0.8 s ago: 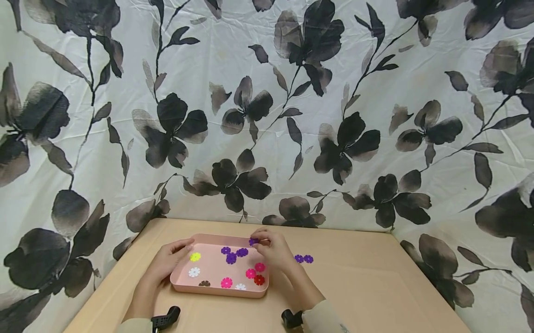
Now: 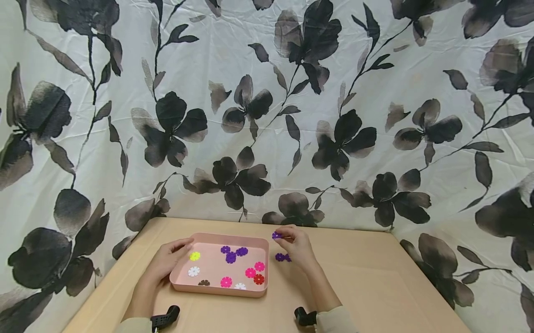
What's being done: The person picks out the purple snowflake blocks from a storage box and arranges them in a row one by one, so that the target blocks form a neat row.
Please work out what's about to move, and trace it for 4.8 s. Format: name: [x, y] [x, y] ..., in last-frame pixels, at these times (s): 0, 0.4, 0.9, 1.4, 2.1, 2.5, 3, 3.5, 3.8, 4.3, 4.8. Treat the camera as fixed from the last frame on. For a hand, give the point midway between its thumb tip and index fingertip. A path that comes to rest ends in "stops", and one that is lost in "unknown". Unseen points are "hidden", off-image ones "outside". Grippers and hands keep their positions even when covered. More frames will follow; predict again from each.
purple snowflake block: [276, 236] [287, 237] [304, 242] [315, 248] [318, 255] [317, 258] stops
right hand: [274, 237] [285, 237] [302, 244] [314, 250] [317, 258] [317, 257] [298, 242] [280, 242] [271, 245] [253, 247] [241, 248]

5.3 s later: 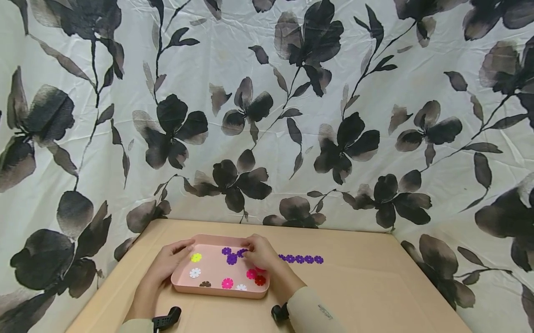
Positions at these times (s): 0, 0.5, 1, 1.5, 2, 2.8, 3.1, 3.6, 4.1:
purple snowflake block: [244, 253] [243, 255] [242, 258] [243, 260] [243, 259] [255, 249] [269, 241] [282, 239] [300, 239]
right hand: [239, 252] [237, 259] [238, 263] [238, 264] [238, 264] [252, 249] [267, 241] [279, 240] [299, 241]

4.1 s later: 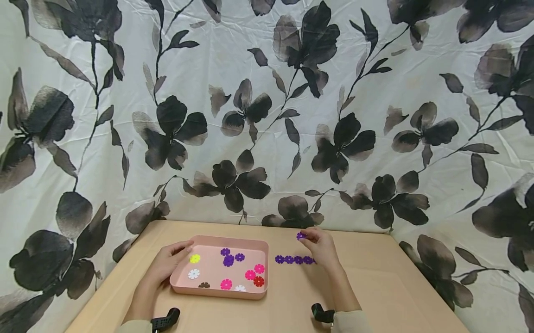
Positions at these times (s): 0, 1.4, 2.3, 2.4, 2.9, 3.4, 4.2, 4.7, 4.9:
purple snowflake block: [300, 236] [327, 258] stops
right hand: [299, 238] [327, 260] [318, 247] [314, 243] [293, 238] [271, 243] [242, 253] [231, 258] [227, 260]

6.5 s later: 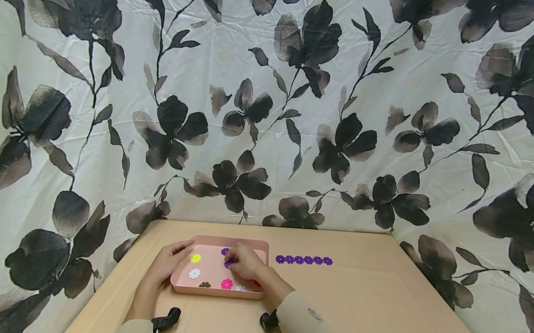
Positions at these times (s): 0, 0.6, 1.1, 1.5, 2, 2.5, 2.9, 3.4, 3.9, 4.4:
purple snowflake block: [229, 264] [239, 257] [254, 249] [265, 245] [285, 240] [304, 239] [319, 239] [328, 242] [334, 249] [337, 257]
right hand: [224, 268] [234, 261] [250, 252] [263, 247] [282, 242] [303, 240] [318, 239] [328, 243] [335, 250] [337, 259]

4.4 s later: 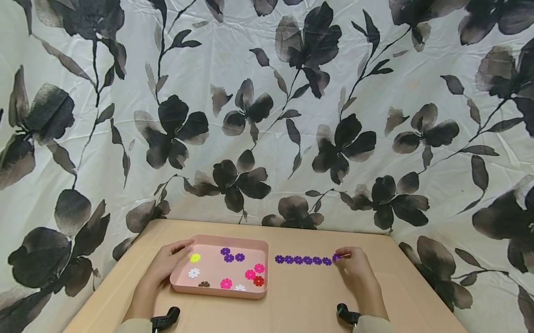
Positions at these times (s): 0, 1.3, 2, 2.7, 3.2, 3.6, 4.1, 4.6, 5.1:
right hand: [336, 259] [334, 250] [304, 236] [270, 244] [255, 251] [241, 254] [235, 258] [235, 263] [237, 263]

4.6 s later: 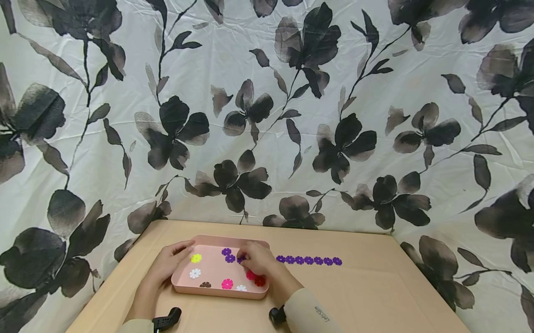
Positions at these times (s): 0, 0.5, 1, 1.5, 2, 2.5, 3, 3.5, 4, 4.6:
purple snowflake block: [241, 259] [243, 260] [246, 253] [255, 243] [272, 231] [297, 230] [312, 231] [325, 235] [336, 242] [344, 253]
right hand: [236, 263] [238, 264] [240, 257] [251, 245] [271, 232] [296, 232] [312, 233] [325, 236] [338, 243] [344, 256]

